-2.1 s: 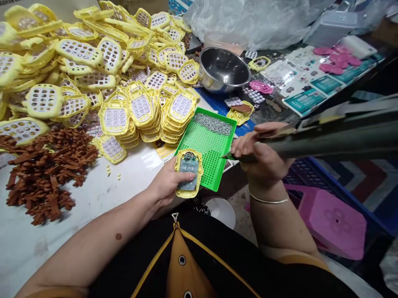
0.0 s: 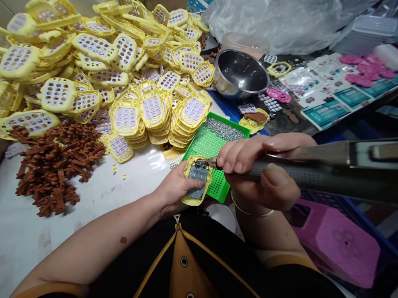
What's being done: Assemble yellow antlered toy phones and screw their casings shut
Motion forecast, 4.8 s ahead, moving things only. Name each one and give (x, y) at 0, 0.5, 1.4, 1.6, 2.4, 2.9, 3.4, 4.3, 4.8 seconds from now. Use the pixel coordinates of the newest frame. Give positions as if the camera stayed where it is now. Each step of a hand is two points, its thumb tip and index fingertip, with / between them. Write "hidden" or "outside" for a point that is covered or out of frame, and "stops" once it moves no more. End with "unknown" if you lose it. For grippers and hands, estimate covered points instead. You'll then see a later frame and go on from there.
yellow phone back casing with circuit board: (197, 180) (197, 180) (194, 175) (194, 175) (187, 164) (187, 165) (187, 165) (188, 165) (165, 176)
electric screwdriver: (314, 168) (318, 164) (345, 162) (336, 157) (331, 166) (314, 216) (309, 214) (304, 213) hidden
left hand: (210, 185)/(202, 168) (211, 185)/(203, 167) (207, 178)/(202, 164) (208, 177)/(201, 163) (201, 167)/(190, 151) (197, 167)/(188, 152) (198, 167)/(189, 152) (199, 168)/(191, 154) (174, 180)/(167, 162)
right hand: (277, 172)/(277, 157) (240, 170)/(250, 152) (250, 160)/(261, 144) (245, 155)/(255, 144) (251, 158)/(259, 149) (268, 216)/(273, 195) (262, 215)/(268, 196) (237, 209)/(239, 202) (286, 242)/(307, 228)

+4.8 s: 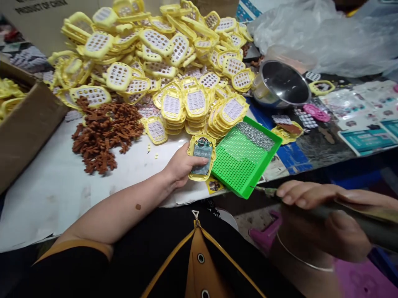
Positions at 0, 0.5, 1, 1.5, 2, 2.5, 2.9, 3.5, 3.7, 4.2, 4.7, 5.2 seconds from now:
yellow phone back casing with circuit board: (201, 157) (127, 183) (107, 183) (119, 185) (127, 191) (131, 191) (133, 195) (131, 195) (121, 183) (126, 176) (123, 195) (137, 202)
electric screwdriver: (342, 219) (278, 185) stops
brown plastic antler piece: hidden hidden (142, 142) (134, 169) (141, 163) (140, 168) (142, 172) (140, 172) (122, 161) (127, 153) (134, 172) (149, 190)
yellow phone front casing with keypad: (155, 130) (155, 130) (155, 130) (155, 130) (155, 130) (155, 130) (155, 130) (155, 130) (156, 132) (156, 159) (151, 175) (156, 176)
left hand: (212, 161)/(205, 146) (132, 184)/(135, 172) (110, 185)/(117, 173) (123, 188)/(127, 173) (131, 193)/(136, 180) (135, 194)/(141, 180) (136, 199)/(144, 185) (134, 196)/(140, 183) (126, 185)/(130, 174) (130, 178)/(134, 168) (122, 203)/(138, 185) (136, 214)/(150, 188)
right hand: (334, 216)/(362, 202) (145, 170)/(142, 159) (140, 141)/(142, 140) (130, 173)/(135, 169) (145, 165)/(145, 165) (146, 168)/(144, 171) (138, 166)/(138, 161) (139, 159)/(141, 161) (154, 147)/(157, 150) (153, 180)/(153, 182) (150, 170)/(149, 158) (147, 174)/(150, 172)

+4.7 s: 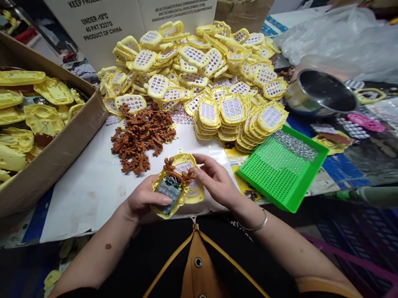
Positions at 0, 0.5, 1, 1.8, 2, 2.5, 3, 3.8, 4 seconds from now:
yellow phone back casing with circuit board: (168, 194) (180, 202) (167, 191) (177, 213) (173, 211) (180, 203) (173, 206) (154, 181) (158, 173)
brown plastic antler piece: (178, 171) (191, 191) (173, 167) (194, 196) (186, 192) (192, 186) (187, 189) (153, 153) (152, 147)
yellow phone front casing with keypad: (188, 176) (191, 179) (186, 178) (191, 170) (190, 170) (189, 171) (191, 172) (192, 171) (194, 170)
left hand: (170, 201)/(180, 185) (182, 214)/(191, 189) (170, 195)/(179, 182) (177, 226)/(199, 188) (173, 224)/(194, 183) (181, 216)/(194, 173) (173, 220)/(189, 178) (158, 188)/(167, 166) (138, 159)/(162, 151)
right hand: (195, 171)/(191, 159) (188, 175)/(188, 174) (199, 167)/(178, 171) (211, 171)/(182, 169) (212, 172)/(183, 169) (210, 179)/(178, 174) (217, 176)/(181, 172) (217, 178)/(185, 171) (206, 180)/(186, 170)

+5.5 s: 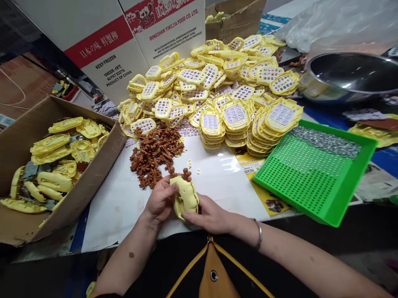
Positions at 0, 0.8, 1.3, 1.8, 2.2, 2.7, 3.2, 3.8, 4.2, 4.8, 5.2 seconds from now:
yellow phone back casing with circuit board: (185, 199) (190, 192) (196, 192) (199, 191) (199, 194) (203, 200) (188, 182) (213, 191) (262, 187) (286, 183) (286, 183)
electric screwdriver: (387, 202) (387, 202) (387, 202) (387, 202) (387, 202) (387, 202) (387, 202) (387, 202) hidden hidden outside
brown plastic antler piece: (178, 174) (199, 186) (208, 186) (218, 183) hidden hidden hidden (205, 166) (263, 156) (292, 155) (292, 155)
yellow phone front casing with keypad: (195, 201) (192, 197) (198, 196) (201, 194) (202, 198) (204, 203) hidden hidden hidden hidden hidden
left hand: (180, 182)/(182, 173) (195, 195)/(194, 184) (196, 200)/(205, 185) (195, 201)/(199, 188) (195, 201)/(203, 189) (195, 207)/(199, 196) (186, 193)/(193, 183) (217, 191)/(221, 182) (270, 178)/(267, 170) (306, 174)/(296, 173) (307, 175)/(295, 173)
right hand: (182, 214)/(181, 201) (196, 193)/(196, 184) (197, 192)/(201, 187) (203, 194)/(206, 176) (199, 196)/(203, 193) (201, 203)/(207, 194) (190, 208)/(197, 210) (218, 213)/(232, 209) outside outside (385, 153)/(395, 140)

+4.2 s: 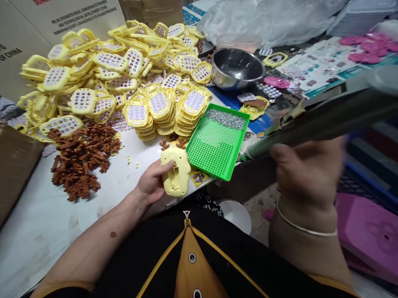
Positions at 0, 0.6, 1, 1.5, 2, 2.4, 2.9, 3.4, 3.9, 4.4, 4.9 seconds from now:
yellow phone back casing with circuit board: (175, 171) (195, 163) stops
electric screwdriver: (323, 118) (321, 122) (315, 128) (313, 131) (311, 127) (312, 126) (324, 159) (320, 151) (327, 166) (320, 125) (304, 126)
brown plastic antler piece: (173, 145) (198, 139) stops
left hand: (176, 163)/(181, 156) (203, 152)/(203, 152) (204, 153)/(203, 153) (204, 154)/(203, 153) (202, 155)/(202, 152) (204, 155)/(203, 153) (205, 156)/(204, 152) (208, 156)/(207, 154) (205, 155)/(206, 151) stops
right hand: (274, 155)/(248, 148) (237, 126)/(239, 117) (232, 129)/(235, 120) (231, 130)/(234, 120) (231, 129)/(232, 120) (233, 129)/(235, 119) (264, 131)/(273, 109) (231, 144)/(236, 132) (250, 143)/(259, 122) (235, 129)/(240, 116) (227, 132)/(230, 121)

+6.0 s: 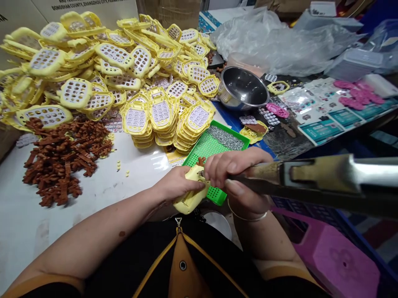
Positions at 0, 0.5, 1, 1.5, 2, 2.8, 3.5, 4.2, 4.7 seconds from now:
yellow phone back casing with circuit board: (192, 189) (193, 189) (189, 173) (188, 169) (181, 162) (184, 163) (182, 162) stops
electric screwdriver: (308, 178) (314, 200) (308, 159) (299, 158) (312, 201) (297, 198) (301, 154) (296, 154) (297, 239)
brown plastic antler piece: (203, 162) (206, 167) (191, 148) (184, 144) (172, 139) (179, 140) (174, 140) (171, 141) (170, 142)
left hand: (208, 186)/(204, 182) (208, 187)/(204, 182) (198, 164)/(195, 156) (196, 165)/(189, 151) (189, 157)/(179, 146) (193, 158)/(183, 148) (190, 156)/(180, 146) (188, 157)/(177, 147) (188, 158)/(177, 149)
right hand: (224, 187)/(233, 175) (253, 201)/(265, 190) (236, 161)/(244, 150) (230, 161)/(236, 152) (261, 201)/(279, 188) (236, 204)/(243, 199) (237, 157)/(245, 147) (235, 157)/(240, 148) (232, 224)/(250, 218)

